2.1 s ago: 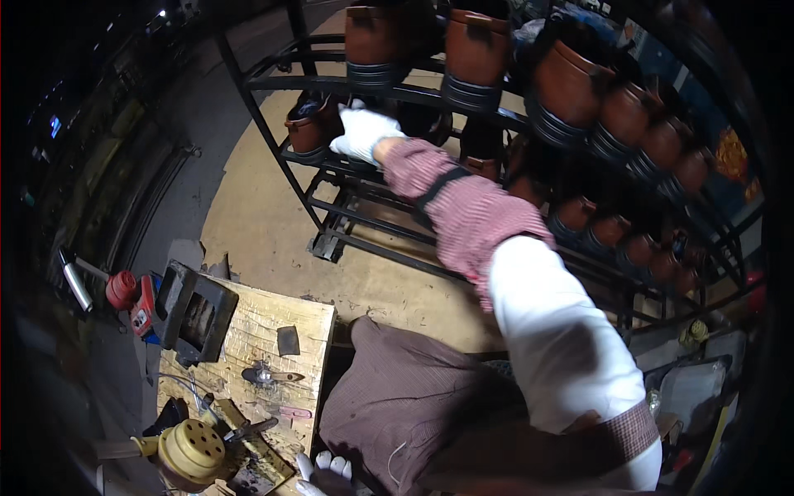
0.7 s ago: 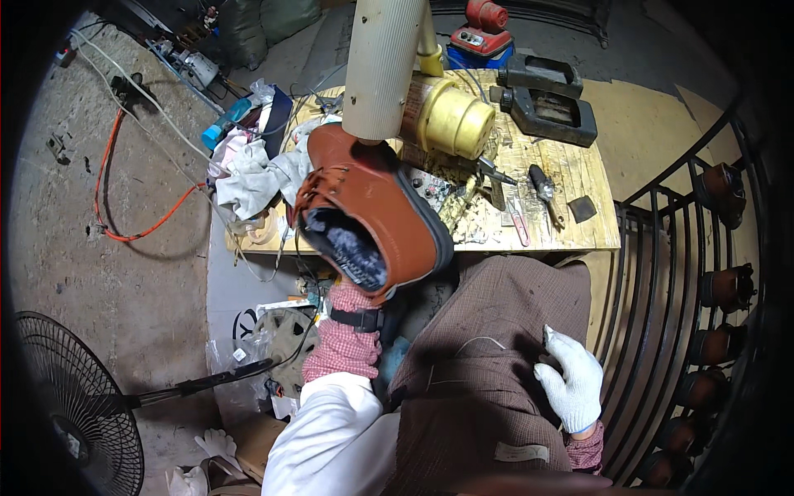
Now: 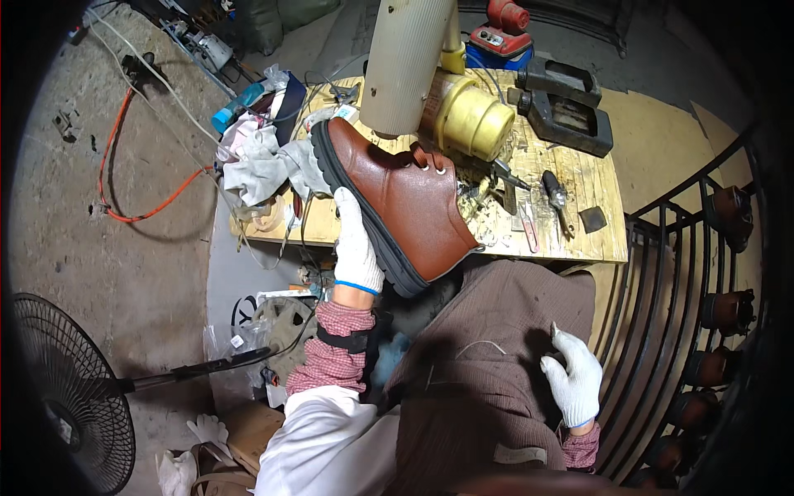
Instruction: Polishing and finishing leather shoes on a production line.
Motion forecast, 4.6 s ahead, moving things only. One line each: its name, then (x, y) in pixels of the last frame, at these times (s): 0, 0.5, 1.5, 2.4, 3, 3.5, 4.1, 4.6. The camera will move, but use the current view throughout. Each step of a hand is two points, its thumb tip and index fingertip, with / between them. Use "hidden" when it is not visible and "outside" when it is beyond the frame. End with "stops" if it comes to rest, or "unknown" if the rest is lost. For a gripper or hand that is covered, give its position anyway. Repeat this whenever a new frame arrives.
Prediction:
brown leather shoe: (397, 205) (357, 138) (353, 247) (392, 298) (402, 306) (405, 310) (392, 303) (367, 218)
small dark-tipped polishing brush: (557, 200) (557, 200) (552, 196) (448, 300) (442, 341) (457, 323) (462, 364) (560, 200)
left hand: (342, 190)/(375, 176) (314, 115)/(287, 129) (301, 234)/(350, 211) (384, 315)/(425, 312) (383, 325)/(424, 320) (379, 322)/(419, 316) (374, 302)/(411, 295) (307, 237)/(338, 207)
right hand: (545, 363)/(556, 337) (550, 352)/(561, 326) (549, 261)/(553, 238) (463, 342)/(468, 311) (476, 356)/(484, 324) (480, 354)/(493, 319) (503, 355)/(500, 328) (559, 241)/(562, 205)

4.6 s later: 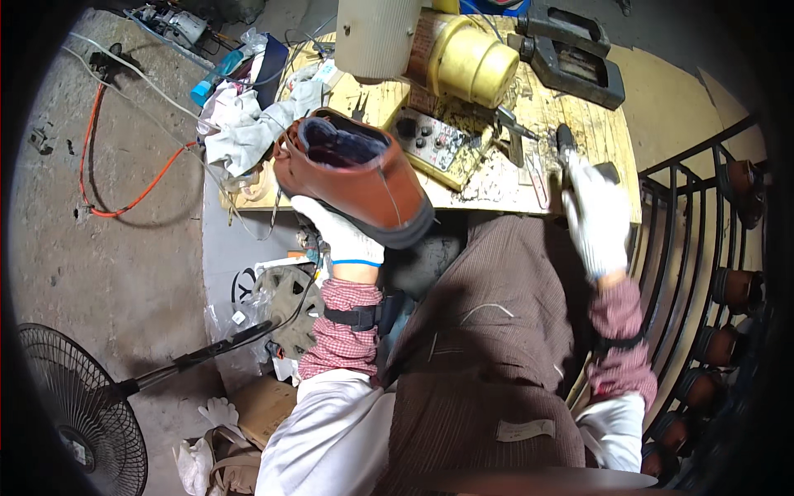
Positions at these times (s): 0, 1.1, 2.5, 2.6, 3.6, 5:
brown leather shoe: (354, 177) (730, 242) (743, 237) stops
brown leather shoe: (742, 192) (742, 192) (392, 220) (385, 215) (386, 162) (316, 164)
left hand: (291, 204)/(322, 167) (527, 217)/(529, 210) (366, 230)/(382, 198) (363, 226)/(379, 195) (311, 149)/(348, 131) (249, 164)/(277, 143)
right hand: (569, 196)/(572, 157) (715, 247)/(718, 255) (550, 349)/(564, 311) (555, 342)/(571, 306) (541, 338)/(552, 310) (505, 328)/(513, 321)

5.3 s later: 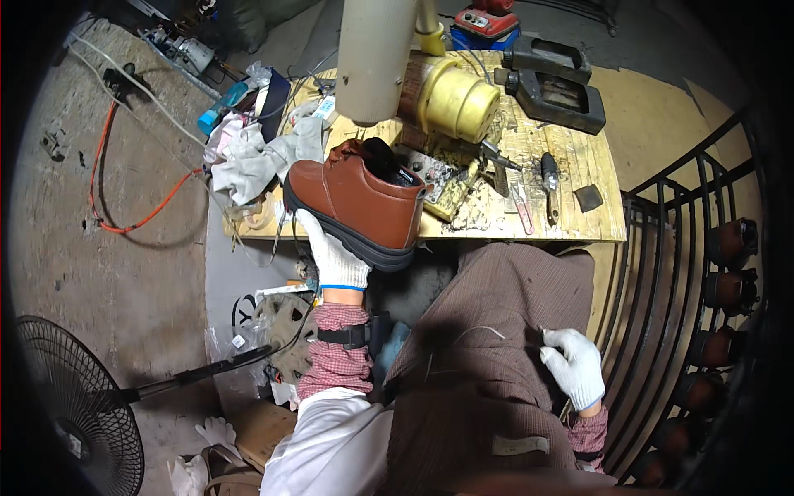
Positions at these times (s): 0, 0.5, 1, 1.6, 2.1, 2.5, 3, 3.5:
brown leather shoe: (357, 202) (356, 202) (436, 270) (732, 189) stops
brown leather shoe: hidden hidden hidden hidden hidden (507, 308) (392, 219) (373, 229)
left hand: (295, 211)/(324, 183) (339, 204)/(354, 184) (395, 271)/(400, 243) (505, 249)/(507, 240) (490, 228)/(511, 225) (476, 233)/(501, 230) (348, 221)/(374, 193) (338, 230)/(370, 203)
right hand: (544, 353)/(548, 341) (550, 347)/(555, 332) (499, 372)/(490, 340) (716, 194)/(723, 198) unknown

